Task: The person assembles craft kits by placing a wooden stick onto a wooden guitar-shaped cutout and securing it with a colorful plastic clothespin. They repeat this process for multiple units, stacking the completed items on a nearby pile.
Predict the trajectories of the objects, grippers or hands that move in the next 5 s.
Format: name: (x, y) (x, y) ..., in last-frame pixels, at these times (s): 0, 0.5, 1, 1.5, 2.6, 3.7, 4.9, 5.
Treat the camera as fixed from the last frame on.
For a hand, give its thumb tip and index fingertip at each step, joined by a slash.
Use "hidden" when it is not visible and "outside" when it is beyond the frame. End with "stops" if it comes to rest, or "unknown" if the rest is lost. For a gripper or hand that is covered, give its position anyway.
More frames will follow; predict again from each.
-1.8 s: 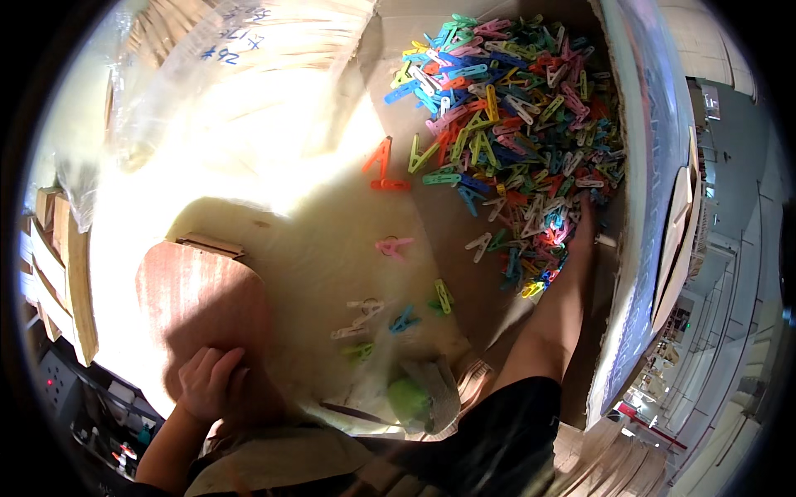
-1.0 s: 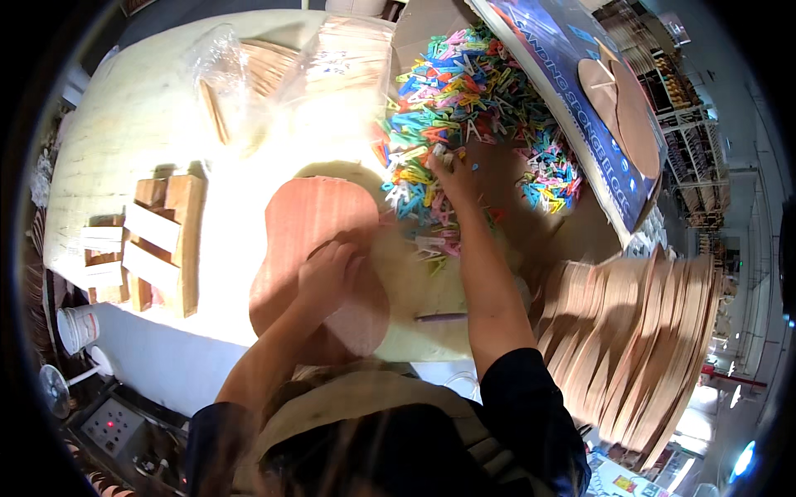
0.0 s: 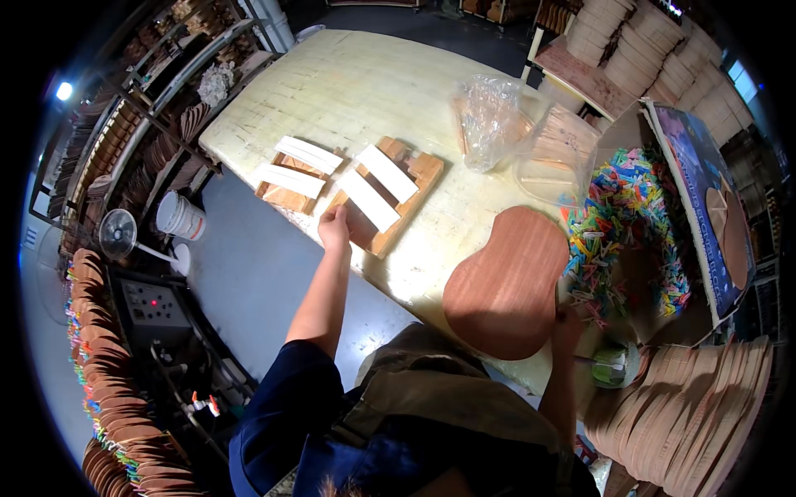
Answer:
thin wooden stick: hidden hidden (519, 272) (520, 272) (520, 274) (502, 268) (517, 270) (517, 270)
white plastic clothespin: hidden hidden hidden hidden (560, 254) hidden (474, 245) (474, 245)
left hand: (343, 207)/(345, 210) (356, 209)/(357, 212) (500, 267)/(502, 266) (512, 271)/(515, 271) (510, 271)/(512, 272) (511, 277)/(514, 272) (287, 193)/(290, 198) (290, 192)/(292, 195)
right hand: (558, 314)/(560, 311) (555, 314)/(557, 312) (555, 314)/(562, 305) (563, 306)/(561, 302) (555, 252)/(558, 247) (492, 226)/(487, 227) (600, 321)/(608, 313) (599, 330)/(607, 322)

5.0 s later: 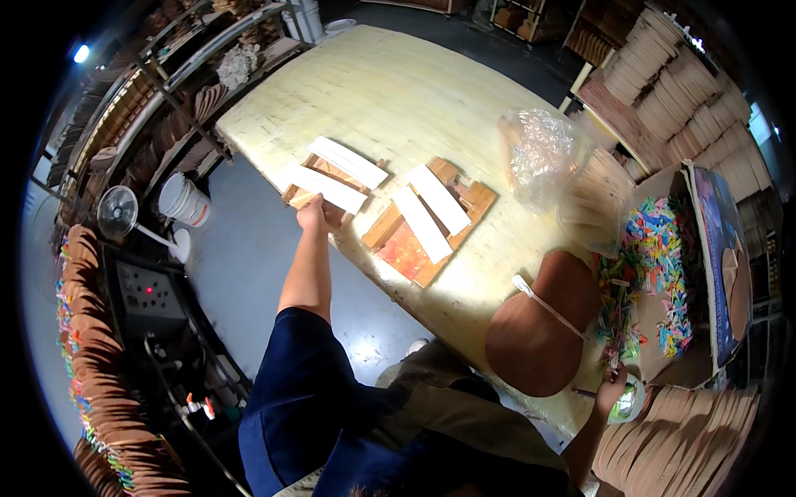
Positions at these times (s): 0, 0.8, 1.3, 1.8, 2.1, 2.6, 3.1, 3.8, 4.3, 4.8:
guitar-shaped wooden cutout: (544, 324) (544, 324) (544, 324) (544, 324) (544, 324) (544, 324) (544, 324) (544, 324) (558, 298) (534, 290)
thin wooden stick: (553, 312) (553, 312) (553, 312) (553, 312) (553, 312) (553, 312) (553, 312) (556, 312) (558, 312) (547, 274)
thin wooden stick: hidden (537, 341) (533, 341) (534, 341) (535, 342) (535, 340) (530, 337) hidden hidden (527, 309)
white plastic clothespin: (588, 343) (588, 343) (588, 343) (588, 343) (588, 343) (588, 343) (588, 343) hidden hidden (597, 302)
white plastic clothespin: (522, 285) (522, 285) (522, 285) (522, 285) (522, 285) (522, 285) hidden hidden hidden (507, 250)
white plastic clothespin: hidden (588, 377) (580, 374) (585, 368) (585, 368) (585, 368) (585, 368) hidden hidden (589, 338)
lime green plastic clothespin: hidden hidden hidden hidden hidden (580, 294) (492, 312) hidden hidden (463, 272)
left hand: (320, 195)/(321, 199) (531, 338)/(532, 336) (527, 337)/(529, 336) (530, 337)/(530, 338) (531, 337)/(530, 338) (532, 338)/(532, 338) (527, 338)/(538, 331) (481, 355)/(483, 352) (501, 374)/(504, 373) (476, 325)/(476, 325)
right hand: (610, 368)/(618, 361) (585, 376)/(585, 371) (576, 375)/(573, 370) (599, 364)/(604, 358) (607, 346)/(609, 343) (562, 297)/(571, 284) (476, 303)/(473, 300) (570, 376)/(559, 384) (559, 371)/(534, 381) (639, 391)/(639, 389)

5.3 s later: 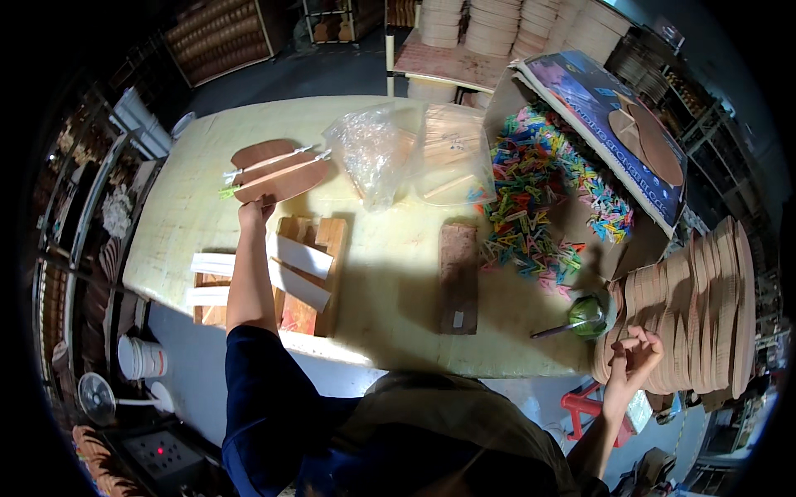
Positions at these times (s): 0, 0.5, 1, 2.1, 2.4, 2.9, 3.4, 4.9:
guitar-shaped wooden cutout: (279, 171) (295, 171) (283, 182) stops
guitar-shaped wooden cutout: hidden hidden (726, 300) (468, 308) (454, 299) stops
thin wooden stick: (270, 160) (291, 162) (277, 172) stops
thin wooden stick: (277, 173) (297, 180) (285, 188) stops
white plastic clothespin: (233, 174) hidden hidden (244, 194) stops
lime green plastic clothespin: (229, 191) (256, 206) hidden (245, 217) stops
left hand: (259, 193)/(262, 193) (301, 186)/(278, 180) (659, 340)/(689, 318) (420, 327)/(416, 320) (405, 315)/(401, 309) (401, 316)/(387, 307) (281, 300)/(286, 303) (451, 281)/(456, 280)
right hand: (621, 354)/(647, 331) (711, 396)/(735, 395) (749, 346)/(747, 358) (512, 342)/(508, 338) (505, 287)/(510, 277) (502, 261)/(501, 253) (526, 265)/(531, 256) (504, 276)/(501, 275)

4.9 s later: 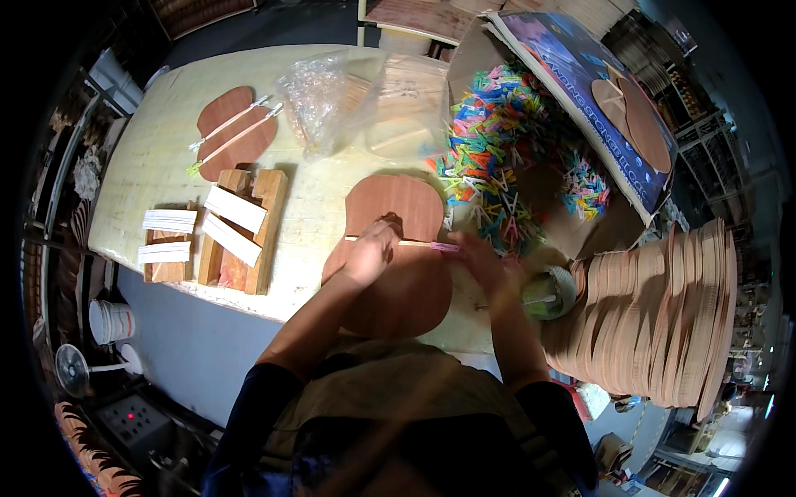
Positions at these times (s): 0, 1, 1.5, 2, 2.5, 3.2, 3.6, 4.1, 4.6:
thin wooden stick: hidden hidden hidden hidden hidden (327, 240) (389, 281) stops
yellow plastic clothespin: hidden hidden hidden hidden hidden hidden (472, 288) (462, 287) (455, 285)
left hand: (390, 240)/(395, 239) (401, 244)/(406, 236) (408, 229)/(412, 216) (397, 233)/(405, 217) (171, 260)/(172, 265) (305, 250)/(308, 247) (387, 282)/(388, 280) stops
right hand: (454, 239)/(452, 237) (323, 217)/(323, 216) (375, 205)/(377, 193) (462, 223)/(464, 205) (509, 246)/(508, 244) (455, 292)/(456, 281) (486, 288)/(484, 285) (476, 288)/(472, 288) (472, 284)/(465, 286)

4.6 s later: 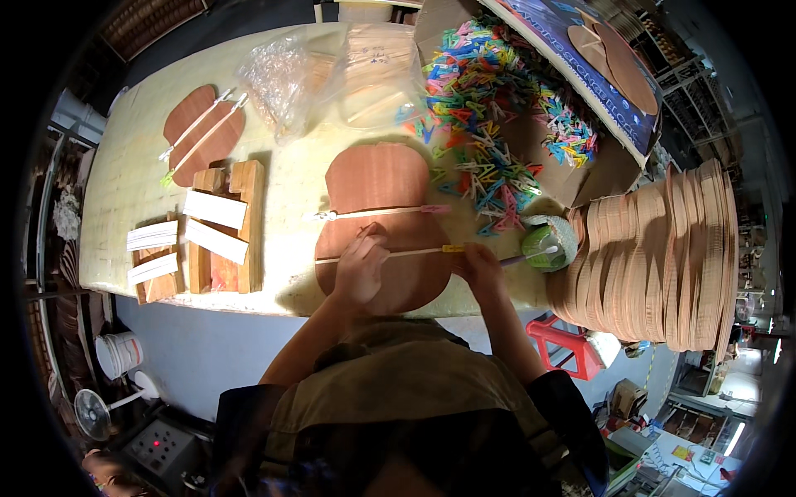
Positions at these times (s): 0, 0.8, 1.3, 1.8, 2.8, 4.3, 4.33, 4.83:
guitar-shaped wooden cutout: (381, 230) (381, 230) (381, 230) (373, 232) (209, 131) (199, 135) stops
guitar-shaped wooden cutout: hidden hidden hidden hidden hidden (450, 208) (423, 219) (384, 222)
thin wooden stick: (379, 211) (379, 211) (379, 211) (371, 212) (197, 125) (190, 126) stops
thin wooden stick: (383, 255) (380, 255) (379, 254) (372, 256) (202, 140) stops
pink plastic clothespin: (435, 209) (435, 209) (435, 209) (331, 149) (224, 99) stops
white plastic clothespin: (325, 216) (325, 216) (324, 216) (323, 216) hidden (162, 157) stops
yellow plastic clothespin: (453, 248) (453, 249) hidden hidden (243, 101) (235, 100) stops
light blue plastic clothespin: hidden hidden (303, 251) (298, 264) (163, 181) stops
left hand: (382, 257)/(384, 254) (383, 256)/(384, 255) (389, 253)/(390, 234) (349, 274)/(344, 264) (180, 163)/(178, 177) (394, 224)/(380, 190) (376, 237)/(364, 206) (311, 237)/(298, 222)
right hand: (470, 245)/(463, 247) (455, 186)/(457, 178) (295, 244)/(290, 243) (358, 180)/(355, 172) (598, 310)/(597, 302) (512, 276)/(523, 253) (493, 277)/(501, 256) (458, 197)/(459, 184)

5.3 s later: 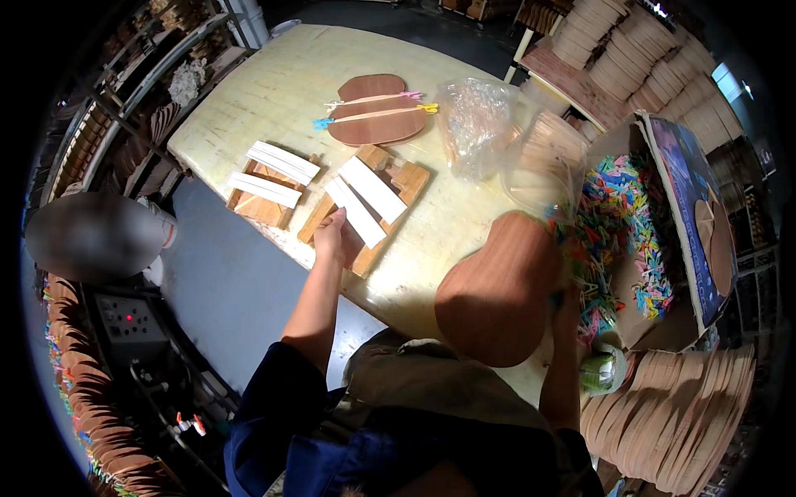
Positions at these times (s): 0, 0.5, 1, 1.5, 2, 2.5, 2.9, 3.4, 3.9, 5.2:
thin wooden stick: hidden (496, 259) (512, 280) (511, 280) (509, 280) (505, 277) (513, 278) (516, 274) stops
lime green plastic clothespin: hidden hidden hidden hidden (540, 234) (469, 246) stops
left hand: (339, 210)/(345, 213) (481, 260)/(482, 256) (512, 281)/(515, 282) (511, 282)/(514, 282) (516, 287)/(516, 284) (519, 280)/(528, 275) (518, 281)/(519, 279) (511, 281)/(518, 274) (261, 194)/(255, 198) (491, 299)/(491, 298)
right hand: (568, 291)/(568, 283) (573, 311)/(570, 304) (555, 311)/(553, 304) (559, 291)/(569, 278) (535, 234)/(535, 225) (459, 236)/(458, 235) (543, 221)/(545, 217) (557, 289)/(562, 278) (567, 300)/(571, 294) (555, 340)/(555, 341)

